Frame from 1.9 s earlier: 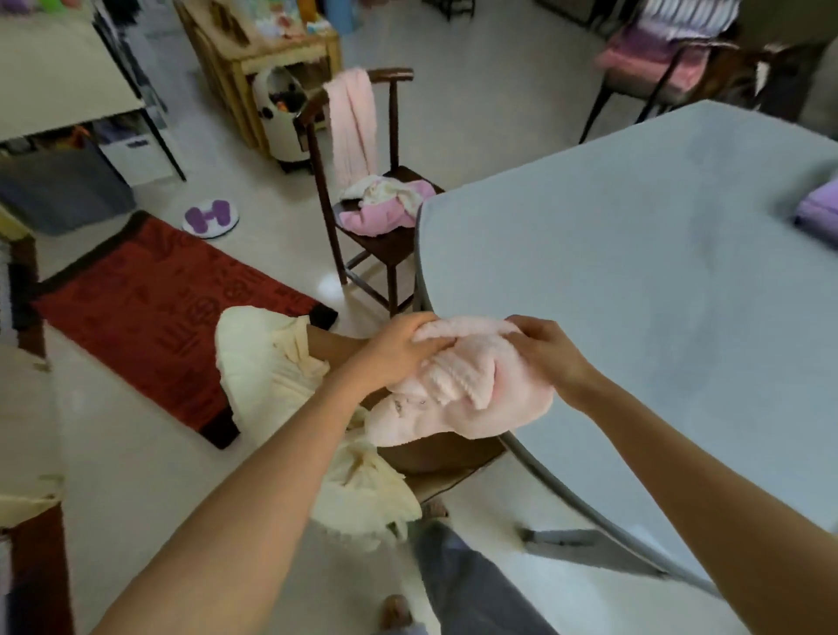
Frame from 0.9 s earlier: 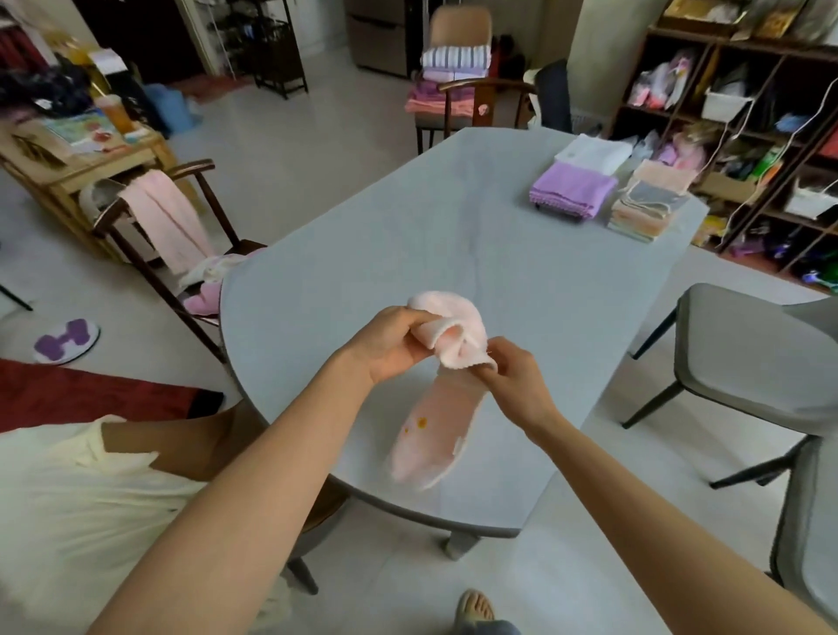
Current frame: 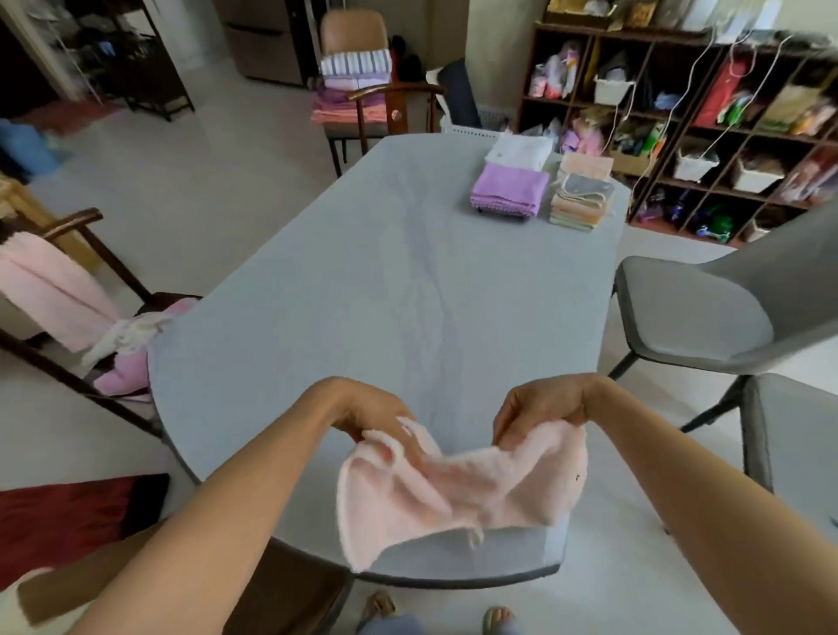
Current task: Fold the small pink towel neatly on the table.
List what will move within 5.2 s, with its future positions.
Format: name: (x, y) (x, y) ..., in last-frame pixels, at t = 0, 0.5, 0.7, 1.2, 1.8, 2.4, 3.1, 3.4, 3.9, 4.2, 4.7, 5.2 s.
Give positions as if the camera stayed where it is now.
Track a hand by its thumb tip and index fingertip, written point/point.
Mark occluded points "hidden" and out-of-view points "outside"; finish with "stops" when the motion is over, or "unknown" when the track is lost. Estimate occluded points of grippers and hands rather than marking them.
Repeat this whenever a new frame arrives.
small pink towel with embroidery: (465, 487) (420, 453) (414, 407) (411, 415) (430, 408) (485, 417) (436, 422) (425, 420) (422, 418) (392, 408) (394, 293) (434, 428)
left hand: (422, 463)/(419, 460) (342, 387)/(348, 385) (333, 354)/(341, 340) (471, 416)/(471, 420) (543, 458)/(533, 436) (569, 459)/(567, 466) (355, 417)/(353, 432) (348, 421)/(349, 432) (351, 417)/(350, 415) (322, 386)/(322, 389) (327, 294)/(333, 294) (362, 365)/(372, 357)
right hand: (500, 452)/(496, 456) (480, 394)/(482, 401) (473, 354)/(478, 342) (526, 383)/(539, 378) (555, 383)/(552, 379) (601, 384)/(591, 378) (402, 342)/(400, 340) (386, 350)/(381, 349) (386, 362)/(383, 359) (397, 339)/(391, 340) (429, 276)/(431, 274) (469, 345)/(460, 338)

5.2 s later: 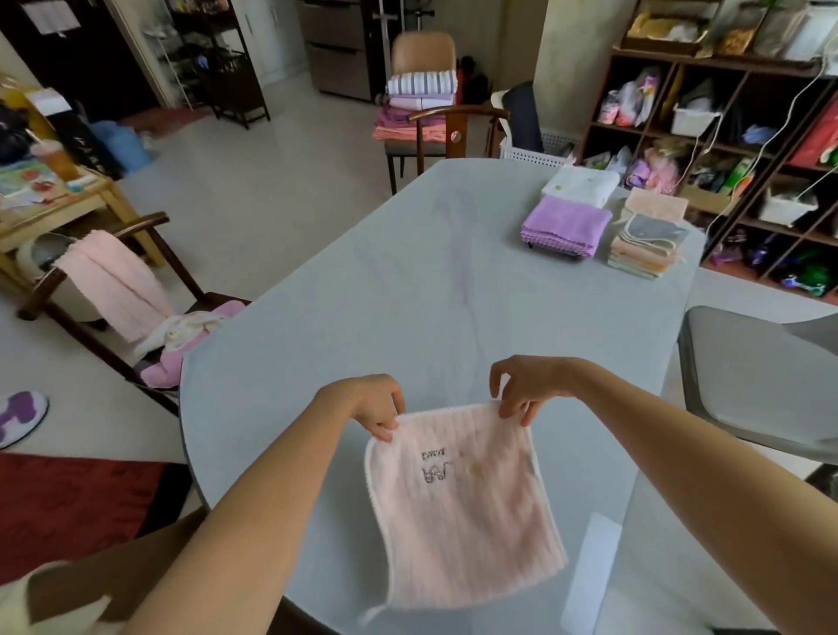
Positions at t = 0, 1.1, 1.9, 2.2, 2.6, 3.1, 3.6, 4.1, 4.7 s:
small pink towel with embroidery: (462, 504) (454, 457) (454, 469) (452, 474) (450, 464) (448, 478) (448, 472) (480, 457) (500, 484)
left hand: (389, 423)/(400, 413) (399, 420)/(408, 419) (396, 506)/(410, 503) (417, 518)/(413, 501) (440, 477)/(433, 448) (399, 466)/(366, 461) (402, 453)/(393, 466) (477, 455)/(459, 438) (474, 465)/(480, 454)
right hand: (506, 412)/(497, 402) (519, 407)/(512, 402) (519, 494)/(506, 488) (521, 517)/(511, 498) (457, 456)/(464, 435) (487, 461)/(494, 433) (458, 473)/(454, 443) (505, 431)/(490, 434) (499, 480)/(507, 481)

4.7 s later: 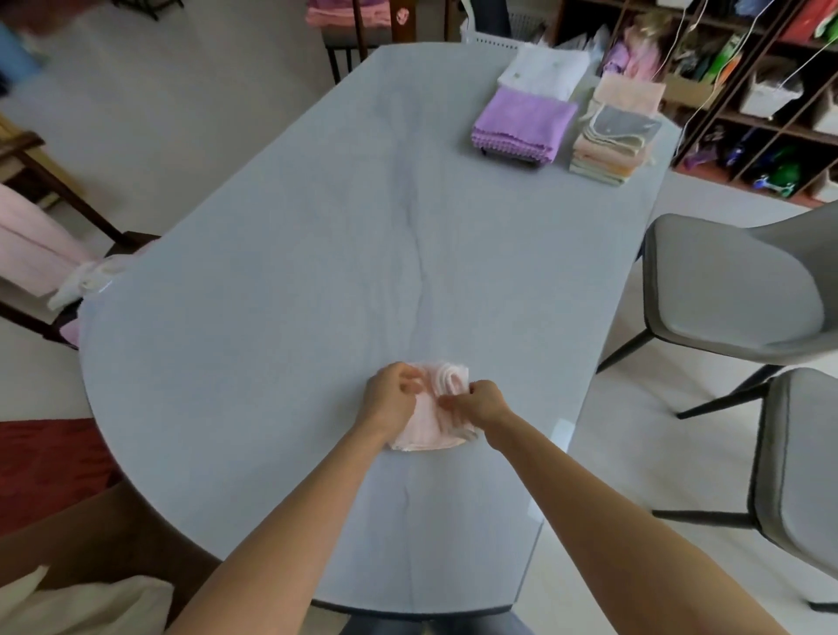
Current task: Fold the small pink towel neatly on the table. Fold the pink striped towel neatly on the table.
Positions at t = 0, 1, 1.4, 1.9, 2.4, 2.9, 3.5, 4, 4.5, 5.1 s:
small pink towel with embroidery: (433, 408) outside (824, 191) (742, 43) (683, 25) (659, 59) (723, 15) hidden hidden hidden
left hand: (410, 388)/(418, 375) (817, 220)/(794, 246) (780, 139)/(763, 161) (707, 34)/(677, 55) (648, 30)/(619, 40) (661, 67)/(614, 83) (596, 76)/(571, 85) (574, 450)/(531, 464) outside outside
right hand: (438, 401)/(449, 401) outside/(804, 277) (804, 159)/(775, 193) (737, 38)/(725, 49) (668, 43)/(653, 32) (652, 74)/(630, 67) (608, 58)/(594, 69) (540, 329)/(552, 332) outside outside

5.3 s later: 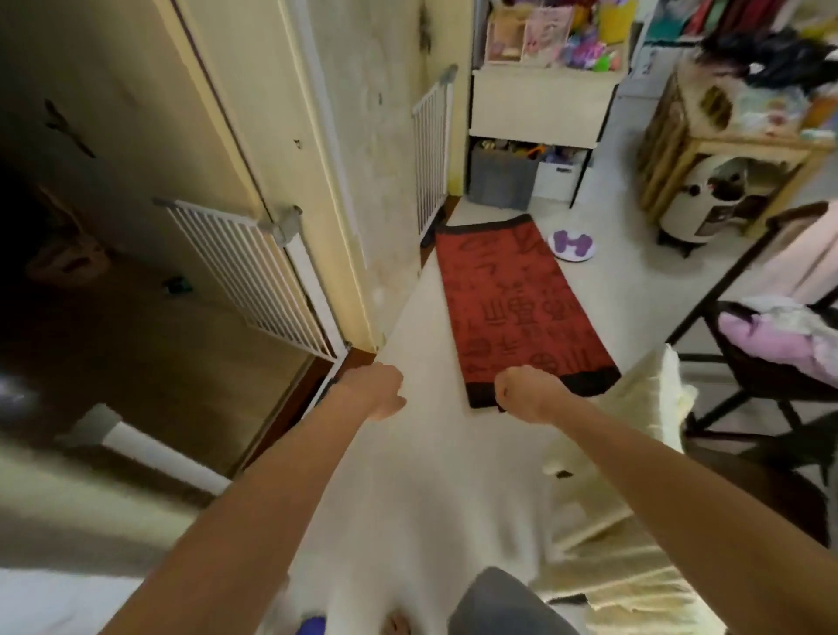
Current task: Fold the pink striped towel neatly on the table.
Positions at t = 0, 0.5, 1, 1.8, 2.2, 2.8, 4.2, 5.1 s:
pink striped towel: (801, 262) (801, 262) (801, 262) (801, 262) (833, 333) outside outside outside
left hand: (407, 397)/(397, 385) (554, 273)/(544, 274) (705, 227)/(703, 232) outside outside outside outside outside
right hand: (504, 391)/(502, 395) (616, 292)/(613, 298) (763, 264)/(764, 271) outside outside outside outside outside

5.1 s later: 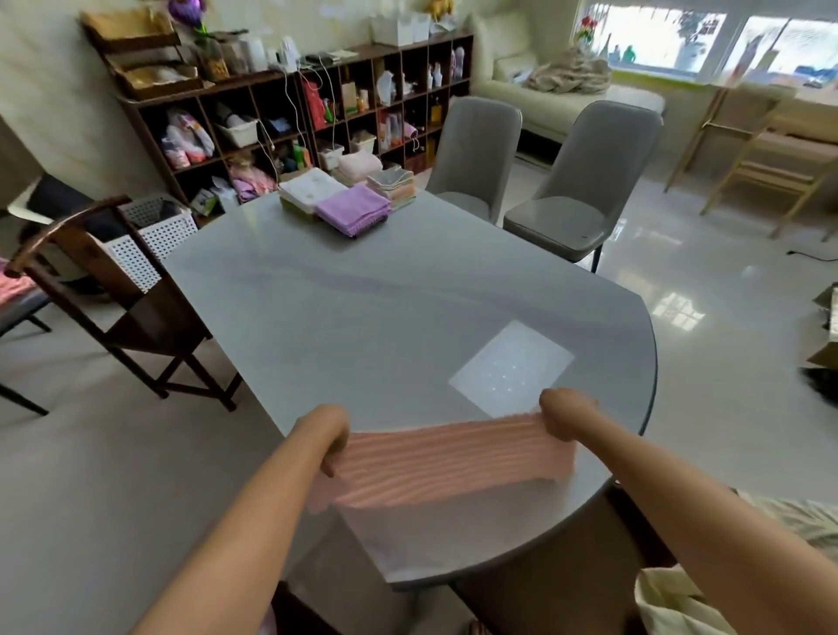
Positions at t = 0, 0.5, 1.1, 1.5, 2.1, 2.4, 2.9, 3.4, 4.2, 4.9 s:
pink striped towel: (448, 461) (459, 388) (453, 399) (450, 434) (468, 413) (508, 418) (569, 409) (537, 402) (480, 447) (489, 423)
left hand: (329, 455)/(325, 470) (356, 330)/(360, 324) (365, 457)/(369, 458) (448, 430)/(440, 431) (565, 378)/(572, 372) (595, 389)/(598, 392) (614, 350)/(623, 353) (469, 379)/(471, 386) (405, 387)/(410, 388) (415, 378)/(417, 376)
right hand: (558, 411)/(553, 408) (550, 341)/(544, 335) (555, 439)/(544, 409) (568, 416)/(567, 413) (603, 427)/(609, 433) (655, 443)/(657, 447) (681, 400)/(681, 409) (509, 432)/(509, 435) (471, 411)/(462, 413) (467, 370)/(467, 371)

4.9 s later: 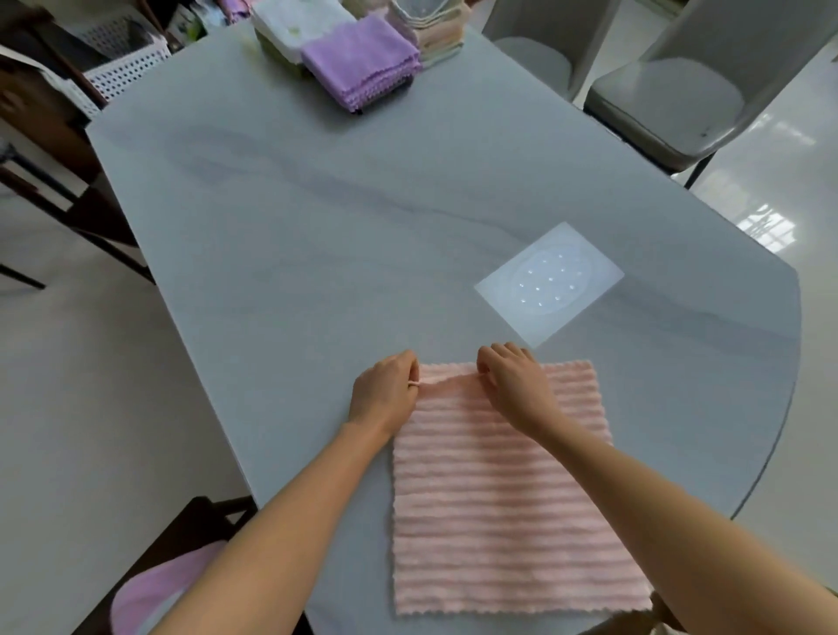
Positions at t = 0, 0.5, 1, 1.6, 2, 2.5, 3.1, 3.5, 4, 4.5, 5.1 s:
pink striped towel: (504, 491) (505, 482) (451, 429) (354, 453) (359, 460) (355, 459) (351, 408) (389, 418) (411, 411) (434, 381) (467, 278)
left hand: (407, 377)/(412, 374) (424, 363)/(414, 359) (309, 395)/(308, 381) (236, 485)/(261, 474) (226, 492)/(257, 474) (231, 468)/(242, 468) (184, 315)/(204, 330) (202, 292)/(229, 297) (269, 359)/(249, 362) (300, 279)/(315, 283) (344, 287)/(354, 306)
right hand: (488, 373)/(487, 375) (517, 371)/(507, 364) (379, 503)/(409, 455) (400, 554)/(381, 553) (391, 567)/(370, 538) (392, 563)/(389, 546) (533, 374)/(524, 396) (633, 310)/(580, 258) (589, 343)/(577, 349) (588, 307)/(565, 309) (607, 292)/(581, 295)

